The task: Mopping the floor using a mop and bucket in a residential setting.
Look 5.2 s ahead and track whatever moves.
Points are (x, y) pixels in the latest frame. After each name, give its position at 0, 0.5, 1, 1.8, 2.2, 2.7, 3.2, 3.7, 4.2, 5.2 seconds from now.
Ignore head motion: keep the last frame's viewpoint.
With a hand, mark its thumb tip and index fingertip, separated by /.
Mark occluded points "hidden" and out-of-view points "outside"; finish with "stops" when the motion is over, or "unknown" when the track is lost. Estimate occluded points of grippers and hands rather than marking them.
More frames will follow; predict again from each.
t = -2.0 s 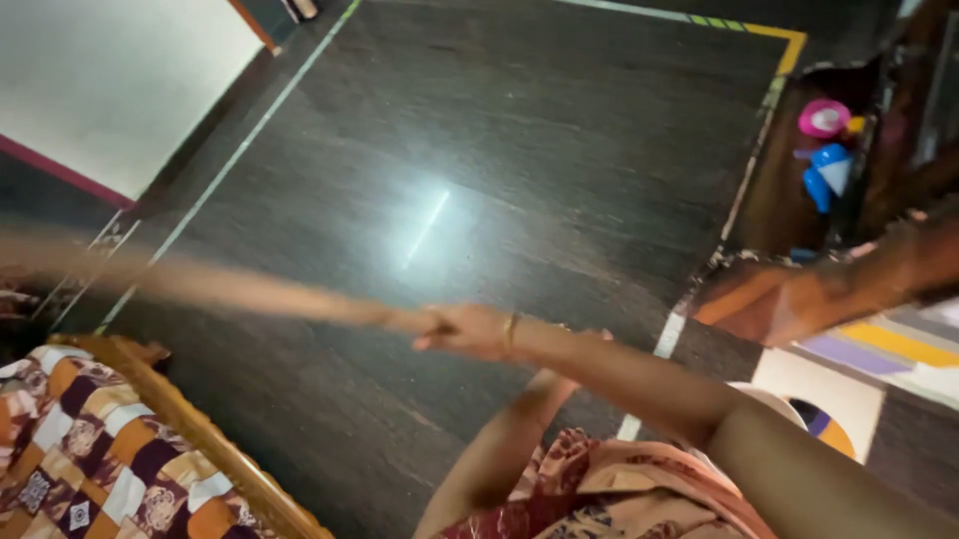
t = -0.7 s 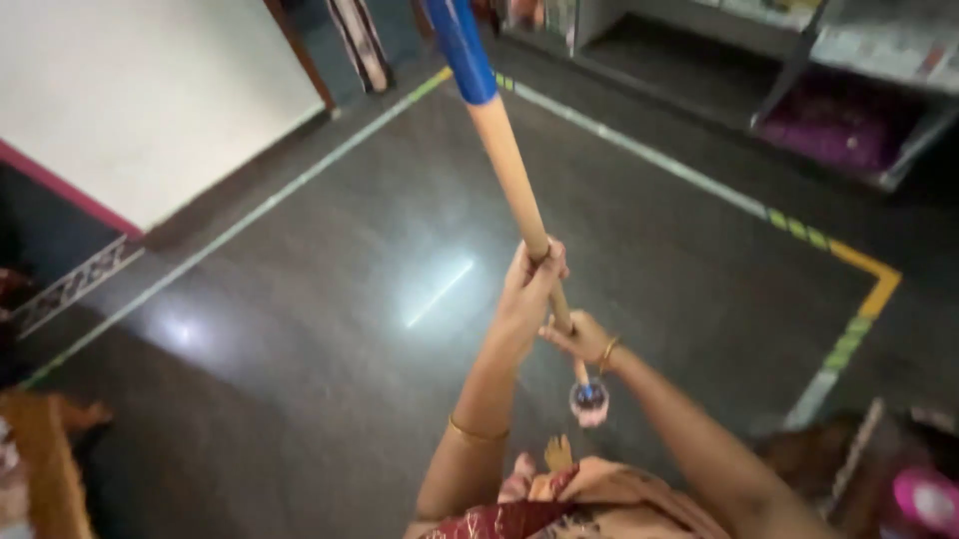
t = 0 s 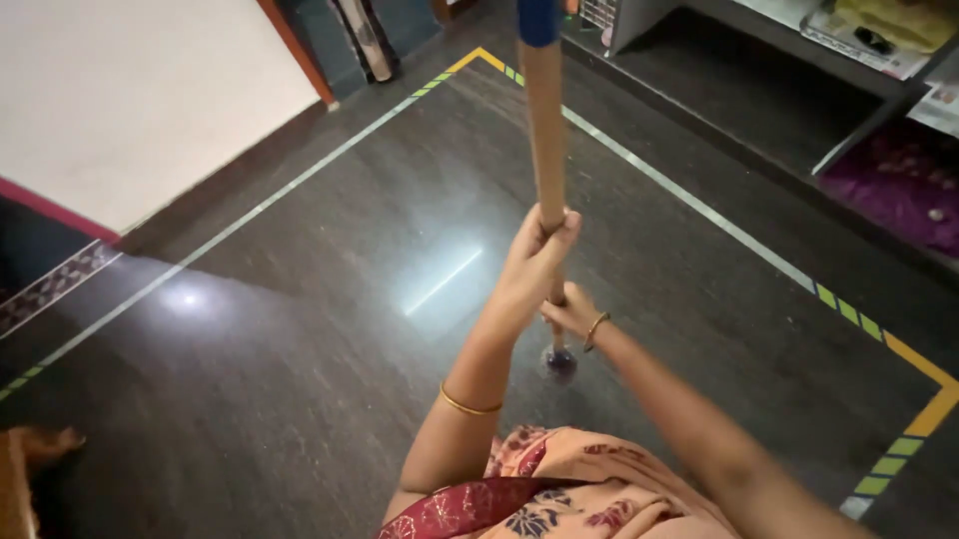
string mop with wooden handle and blue grip: (554, 262) (552, 148) (553, 71) outside outside outside outside outside outside outside
left hand: (576, 221)/(574, 224) (563, 74)/(565, 82) outside outside outside outside outside outside outside outside
right hand: (538, 306)/(546, 312) (538, 197)/(548, 207) (536, 129)/(545, 139) (533, 49)/(542, 58) (511, 24)/(519, 32) outside outside outside outside outside

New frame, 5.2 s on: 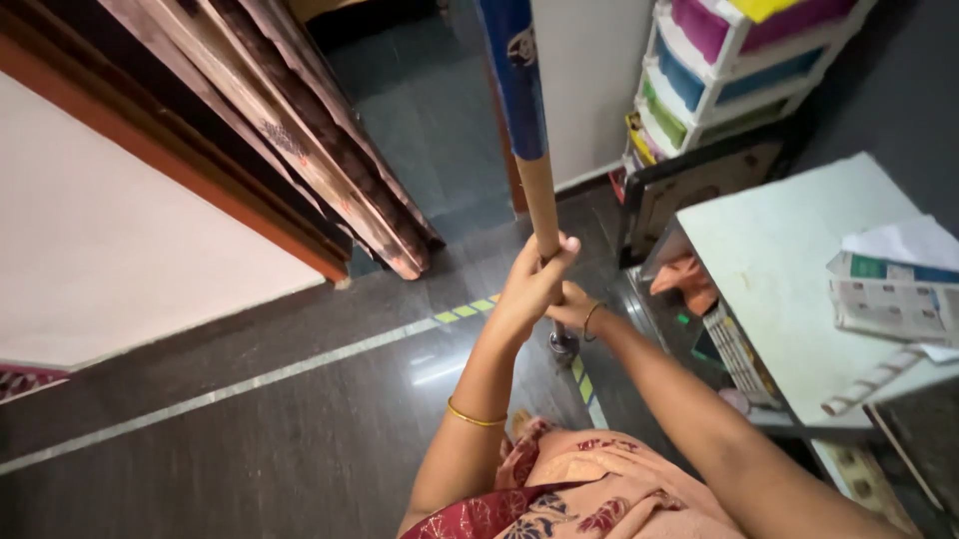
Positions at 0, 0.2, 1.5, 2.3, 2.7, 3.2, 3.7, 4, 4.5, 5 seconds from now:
string mop with wooden handle and blue grip: (553, 275) (532, 248) (494, 131) (467, 107) (431, 103) (394, 102) (392, 70) (398, 50) outside outside
left hand: (573, 242)/(566, 245) (542, 208)/(536, 214) (502, 63)/(498, 75) (462, 36)/(460, 53) (420, 35)/(419, 50) (378, 40)/(378, 53) (377, 3)/(377, 16) outside outside outside
right hand: (535, 301)/(535, 292) (518, 279)/(521, 274) (486, 183)/(485, 182) (466, 157)/(470, 161) (433, 153)/(436, 151) (400, 152)/(402, 143) (401, 132)/(406, 134) (411, 119)/(411, 117) (378, 65)/(397, 70) (372, 9)/(388, 16)

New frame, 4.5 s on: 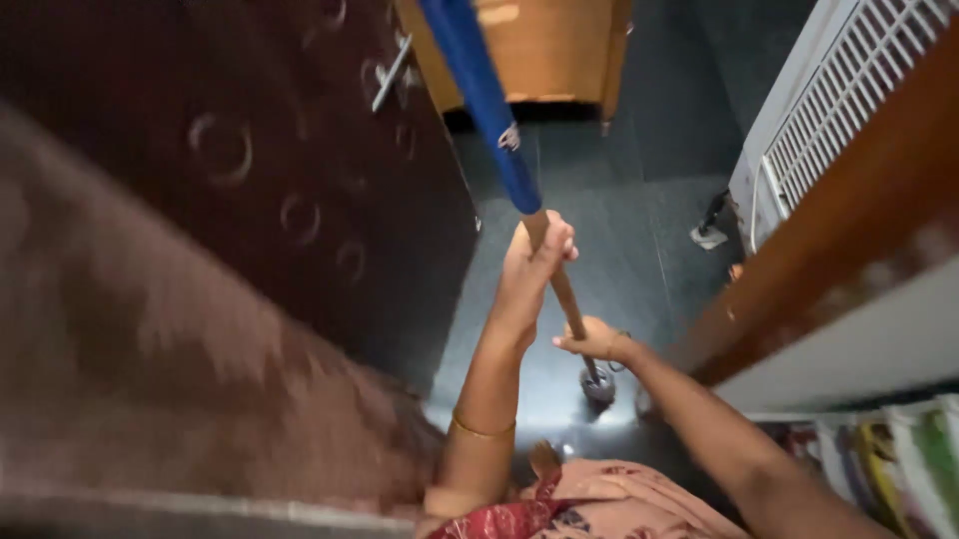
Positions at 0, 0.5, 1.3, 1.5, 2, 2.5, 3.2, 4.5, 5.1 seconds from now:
string mop with wooden handle and blue grip: (559, 281) (562, 167) (616, 14) outside outside outside outside outside outside
left hand: (567, 233)/(568, 234) (553, 69)/(555, 87) outside outside outside outside outside outside outside
right hand: (554, 344)/(575, 350) (560, 239)/(576, 248) (612, 83)/(621, 90) (630, 52)/(638, 58) outside outside outside outside outside

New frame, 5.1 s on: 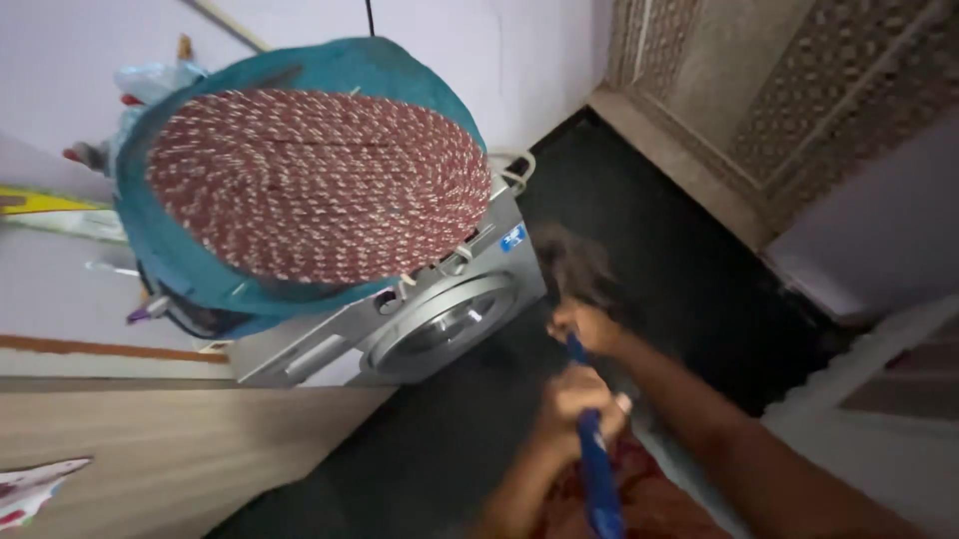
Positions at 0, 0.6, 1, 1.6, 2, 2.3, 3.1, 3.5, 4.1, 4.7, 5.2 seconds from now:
string mop with wooden handle and blue grip: (571, 335) (559, 230) (567, 157) (594, 266) (541, 288) (500, 310) (477, 465) (314, 533) outside outside outside
left hand: (629, 404)/(598, 417) (571, 224)/(550, 237) (581, 184)/(562, 191) (544, 252)/(538, 254) (496, 304)/(471, 308) (468, 347)/(443, 356) outside outside outside outside outside
right hand: (549, 328)/(567, 328) (535, 249)/(550, 253) (548, 185)/(561, 180) (590, 275)/(598, 278) (553, 291)/(554, 289) (506, 312)/(506, 302) (494, 431)/(498, 428) (341, 495)/(349, 484) outside outside outside

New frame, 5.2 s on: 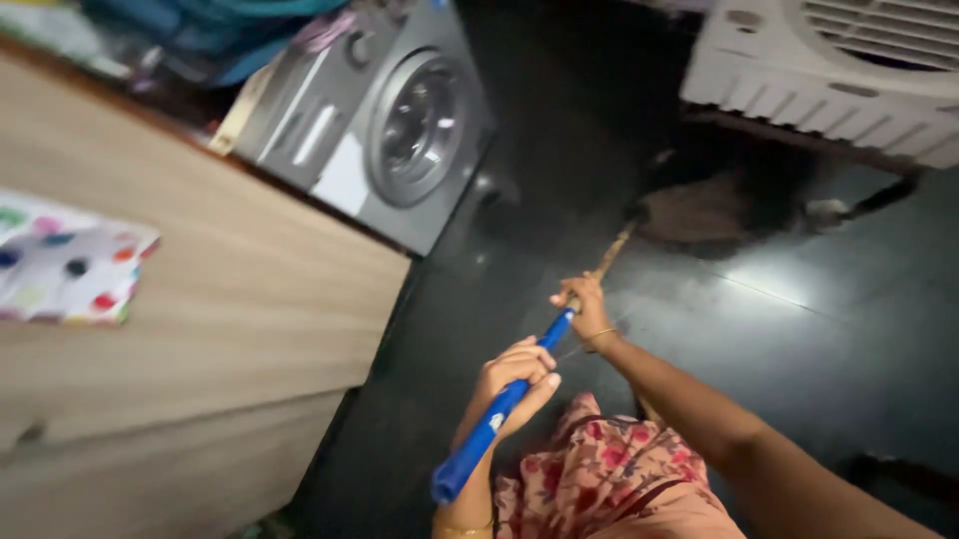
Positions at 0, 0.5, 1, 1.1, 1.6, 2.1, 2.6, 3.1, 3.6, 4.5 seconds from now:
string mop with wooden handle and blue grip: (572, 307) (432, 424) (703, 421) (777, 443) (687, 511) outside outside outside outside outside
left hand: (558, 377)/(536, 388) (418, 510)/(411, 528) (673, 479)/(670, 486) (754, 492)/(747, 497) outside outside outside outside outside outside
right hand: (551, 299)/(561, 287) (428, 425)/(438, 407) (665, 399)/(679, 399) (725, 412)/(744, 415) (638, 454)/(653, 458) outside outside outside outside outside

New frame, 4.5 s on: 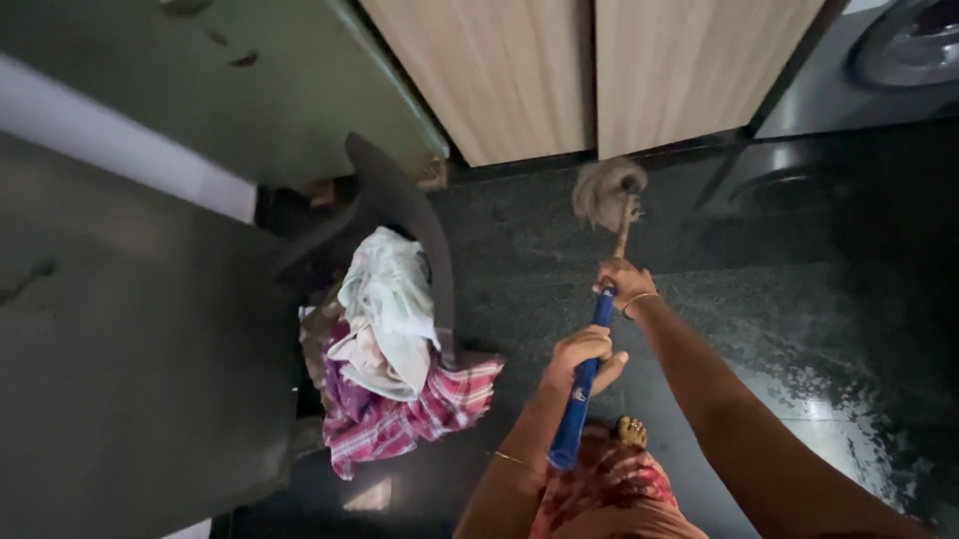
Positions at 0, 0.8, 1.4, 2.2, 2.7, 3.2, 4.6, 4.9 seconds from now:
string mop with wooden handle and blue grip: (608, 289) outside outside outside outside outside outside outside
left hand: (621, 356)/(600, 363) outside outside outside outside outside outside outside
right hand: (589, 292)/(598, 290) outside outside outside outside outside outside outside

